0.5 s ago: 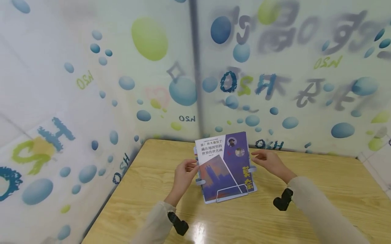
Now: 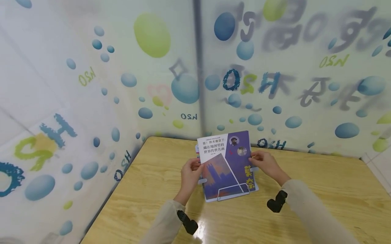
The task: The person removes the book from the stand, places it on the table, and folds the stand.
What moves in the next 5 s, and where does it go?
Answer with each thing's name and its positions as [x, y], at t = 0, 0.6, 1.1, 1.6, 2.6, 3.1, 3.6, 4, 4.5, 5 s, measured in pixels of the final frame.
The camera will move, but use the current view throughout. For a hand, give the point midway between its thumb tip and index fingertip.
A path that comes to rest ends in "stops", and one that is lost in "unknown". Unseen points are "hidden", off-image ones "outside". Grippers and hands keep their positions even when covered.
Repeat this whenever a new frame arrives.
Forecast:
purple and white book: [226, 165] [226, 164] [225, 160] [226, 147] [281, 147] [312, 177] [322, 205] [323, 214] [322, 218] [318, 211]
left hand: [199, 163] [199, 163] [198, 159] [196, 146] [244, 145] [271, 168] [282, 192] [280, 202] [282, 209] [276, 201]
right hand: [247, 158] [247, 157] [246, 154] [249, 144] [308, 144] [337, 173] [346, 202] [343, 210] [342, 212] [344, 203]

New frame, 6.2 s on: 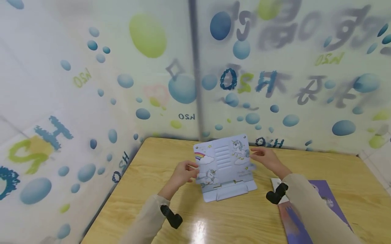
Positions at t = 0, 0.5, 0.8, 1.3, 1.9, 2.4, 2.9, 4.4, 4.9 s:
light blue unicorn book stand: [225, 167] [225, 167] [225, 167] [225, 169] [225, 171] [227, 173] [226, 172] [228, 175] [233, 174]
left hand: [196, 169] [197, 165] [197, 165] [199, 168] [205, 174] [211, 179] [211, 179] [221, 185] [230, 185]
right hand: [248, 153] [242, 154] [242, 154] [241, 151] [237, 149] [236, 149] [243, 178] [242, 185] [248, 181]

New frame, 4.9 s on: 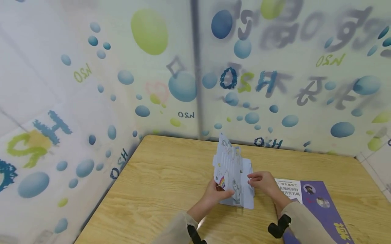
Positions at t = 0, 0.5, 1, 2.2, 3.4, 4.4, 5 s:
light blue unicorn book stand: [231, 173] [230, 173] [229, 172] [237, 175] [240, 178] stops
left hand: [228, 183] [215, 180] [214, 146] [237, 143] [223, 160] [226, 181] [226, 183]
right hand: [246, 180] [246, 185] [231, 194] [236, 183] [245, 184] stops

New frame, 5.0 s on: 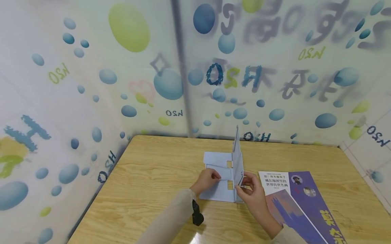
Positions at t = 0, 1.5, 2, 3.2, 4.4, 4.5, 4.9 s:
light blue unicorn book stand: [232, 174] [230, 174] [228, 174] [218, 168] [215, 174] stops
left hand: [216, 180] [229, 155] [232, 147] [198, 154] [186, 174] stops
right hand: [235, 180] [233, 180] [230, 180] [206, 183] [195, 194] [195, 194] [198, 186]

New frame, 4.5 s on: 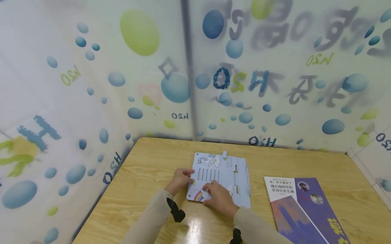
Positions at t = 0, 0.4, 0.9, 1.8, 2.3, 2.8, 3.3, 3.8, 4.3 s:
right hand: [200, 197] [203, 189] [226, 182] [246, 191] [246, 190] [246, 191] [242, 191] [239, 193] [239, 193]

